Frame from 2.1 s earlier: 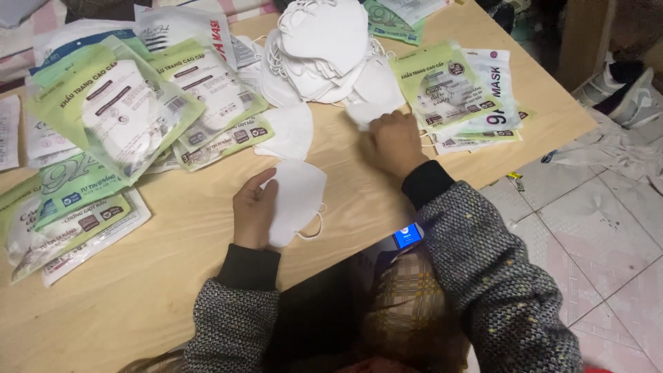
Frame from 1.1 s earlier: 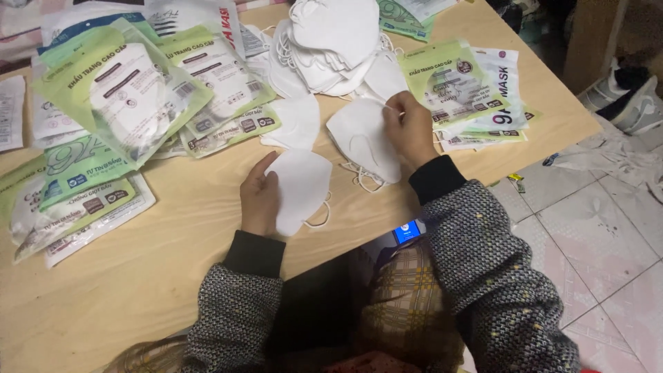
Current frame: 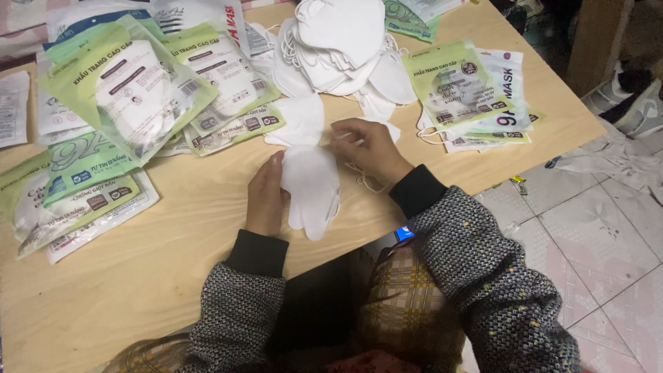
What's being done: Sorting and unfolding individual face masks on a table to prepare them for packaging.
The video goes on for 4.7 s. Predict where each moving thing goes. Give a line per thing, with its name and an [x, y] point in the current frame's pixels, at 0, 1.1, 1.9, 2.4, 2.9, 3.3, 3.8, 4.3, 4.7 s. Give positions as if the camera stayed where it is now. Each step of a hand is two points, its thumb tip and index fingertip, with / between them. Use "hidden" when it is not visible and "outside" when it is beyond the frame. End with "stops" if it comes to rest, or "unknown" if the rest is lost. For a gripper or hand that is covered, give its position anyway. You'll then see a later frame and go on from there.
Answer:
white folded face mask: hidden [364, 143] [301, 170] [309, 187] [310, 187] [310, 187] hidden hidden hidden
white folded face mask: hidden hidden hidden [365, 145] [365, 142] [357, 141] [312, 177] [311, 184] [310, 182]
left hand: [276, 156]/[282, 150] [283, 183]/[284, 162] [292, 168]/[285, 156] [281, 178]/[284, 160] [281, 178]/[284, 161] [281, 172]/[284, 161] [285, 172]/[284, 162] [282, 175]/[285, 161] [278, 169]/[281, 159]
right hand: [336, 146]/[332, 128] [387, 140]/[393, 121] [295, 186]/[289, 160] [381, 142]/[393, 123] [391, 132]/[395, 119] [375, 117]/[371, 112] [314, 146]/[307, 131] [382, 139]/[388, 125] [371, 121]/[370, 111]

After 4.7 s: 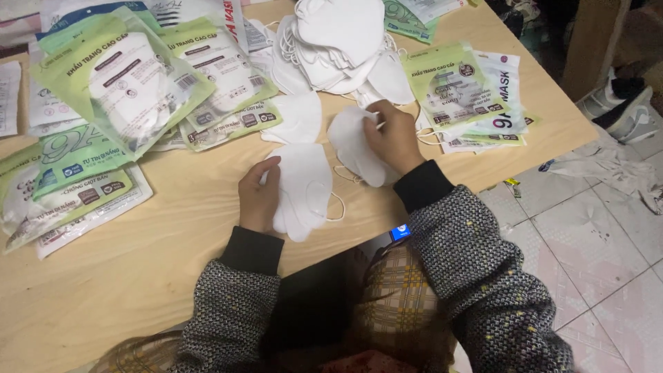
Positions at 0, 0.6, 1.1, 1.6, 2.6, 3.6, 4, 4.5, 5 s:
stack of white face masks: [301, 193] [301, 194] [303, 195] [302, 195] [304, 199] [305, 196] [303, 207] [301, 195] [303, 195]
white folded face mask: [354, 142] [304, 180] [306, 184] [307, 184] hidden hidden hidden hidden hidden
white folded face mask: hidden hidden [361, 143] [361, 143] [307, 175] [310, 182] hidden hidden hidden
white folded face mask: hidden hidden hidden hidden [372, 143] [357, 142] [301, 176] [307, 182] [308, 184]
white folded face mask: hidden hidden hidden hidden hidden hidden [396, 80] [390, 78] [358, 105]
right hand: [369, 120]/[369, 110] [359, 123]/[359, 109] [379, 137]/[387, 122] [386, 134]/[388, 127] [312, 155]/[308, 135] [373, 132]/[378, 122] [296, 180]/[290, 162] [370, 118]/[378, 96] [383, 94]/[384, 80]

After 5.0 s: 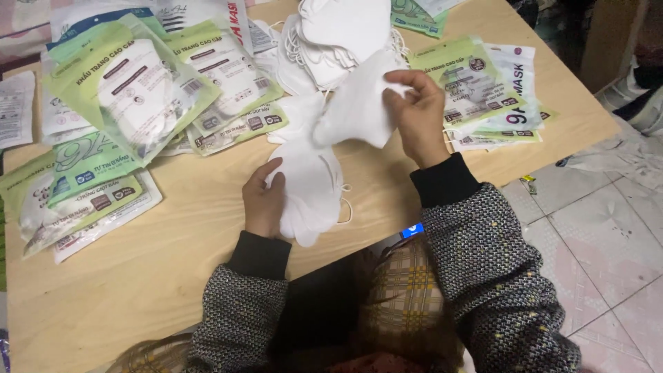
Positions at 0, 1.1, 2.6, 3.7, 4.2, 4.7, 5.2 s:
white folded face mask: [360, 106] [308, 180] [304, 178] [311, 181] hidden hidden hidden
small bunch of white masks: hidden [386, 90] [382, 126] [392, 144] stops
white folded face mask: hidden hidden [386, 119] [367, 117] [318, 169] stops
white folded face mask: hidden hidden hidden hidden [381, 140] [383, 139] [358, 142]
left hand: [279, 174]/[281, 160] [277, 168]/[277, 160] [270, 165]/[271, 158] [279, 168]/[282, 160] [289, 176]/[280, 159] [292, 178]/[290, 161] [286, 166]/[283, 160]
right hand: [387, 93]/[388, 78] [297, 163]/[292, 139] [405, 154]/[403, 149] [394, 112]/[398, 107] [358, 133]/[357, 130] [383, 156]/[387, 149] [357, 148]/[356, 144]

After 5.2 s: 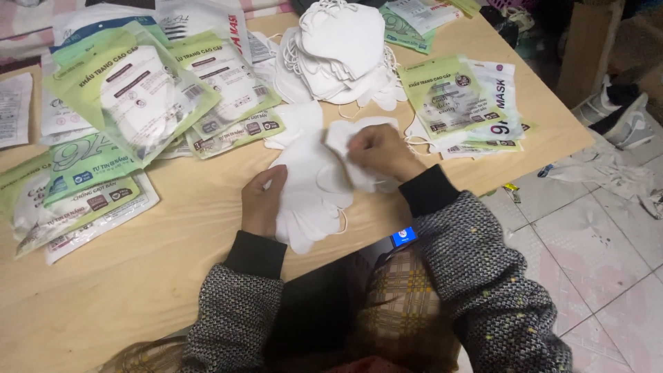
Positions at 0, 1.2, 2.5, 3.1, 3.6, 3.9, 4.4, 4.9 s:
stack of white face masks: [309, 202] [297, 169] [292, 166] stops
left hand: [282, 170]/[280, 165] [233, 176]/[257, 171] [283, 178]/[253, 148] [306, 185]/[261, 154] [312, 192]/[263, 159] [312, 186]/[259, 158] [311, 179]/[260, 149] [310, 184]/[262, 156]
right hand: [351, 154]/[350, 151] [315, 180]/[308, 161] [304, 189]/[303, 156] [297, 190]/[300, 146] [298, 190]/[303, 130] [295, 196]/[297, 131] [301, 184]/[301, 129] [299, 186]/[314, 116]

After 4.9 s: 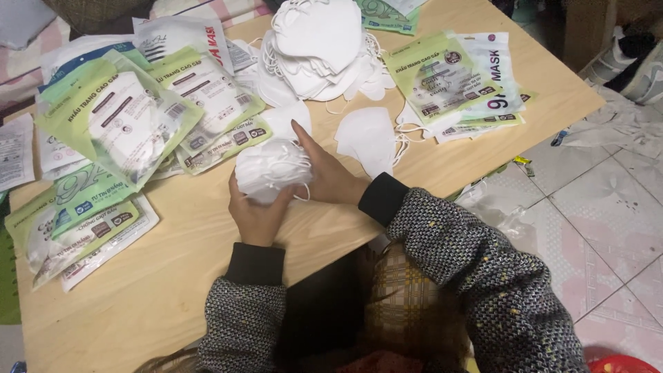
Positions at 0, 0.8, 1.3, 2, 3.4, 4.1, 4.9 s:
stack of white face masks: [271, 171] [265, 171] [262, 172] [272, 186] [261, 180] [273, 178] [256, 176]
left hand: [297, 187]/[245, 165] [292, 183]/[251, 169] [289, 184]/[257, 172] [270, 171]/[255, 165] [237, 172]/[253, 154] [294, 189]/[269, 175] [291, 174]/[265, 183]
right hand: [283, 191]/[291, 118] [285, 191]/[278, 134] [281, 185]/[270, 134] [294, 189]/[278, 153] [298, 199]/[288, 183] [310, 180]/[299, 163] [292, 171]/[288, 155]

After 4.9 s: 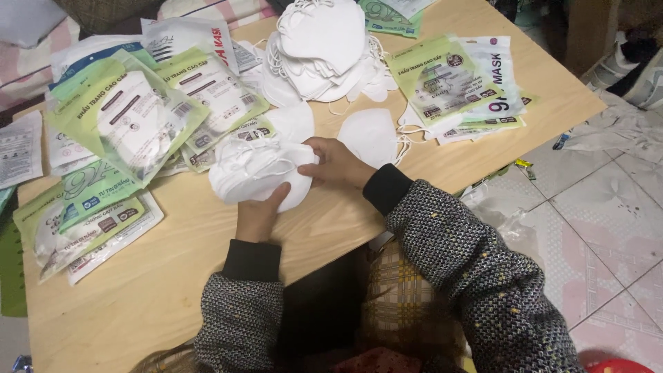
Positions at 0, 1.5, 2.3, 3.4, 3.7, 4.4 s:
stack of white face masks: [261, 174] [269, 174] [264, 170] [253, 193] [257, 194] [261, 193]
left hand: [295, 172]/[269, 181] [289, 184]/[276, 171] [267, 166]/[260, 160] [222, 166]/[246, 158] [223, 160]/[254, 155] [218, 153]/[252, 150]
right hand: [296, 170]/[292, 154] [304, 178]/[301, 159] [299, 169]/[295, 153] [276, 210]/[265, 191] [274, 198]/[262, 186] [290, 181]/[279, 180]

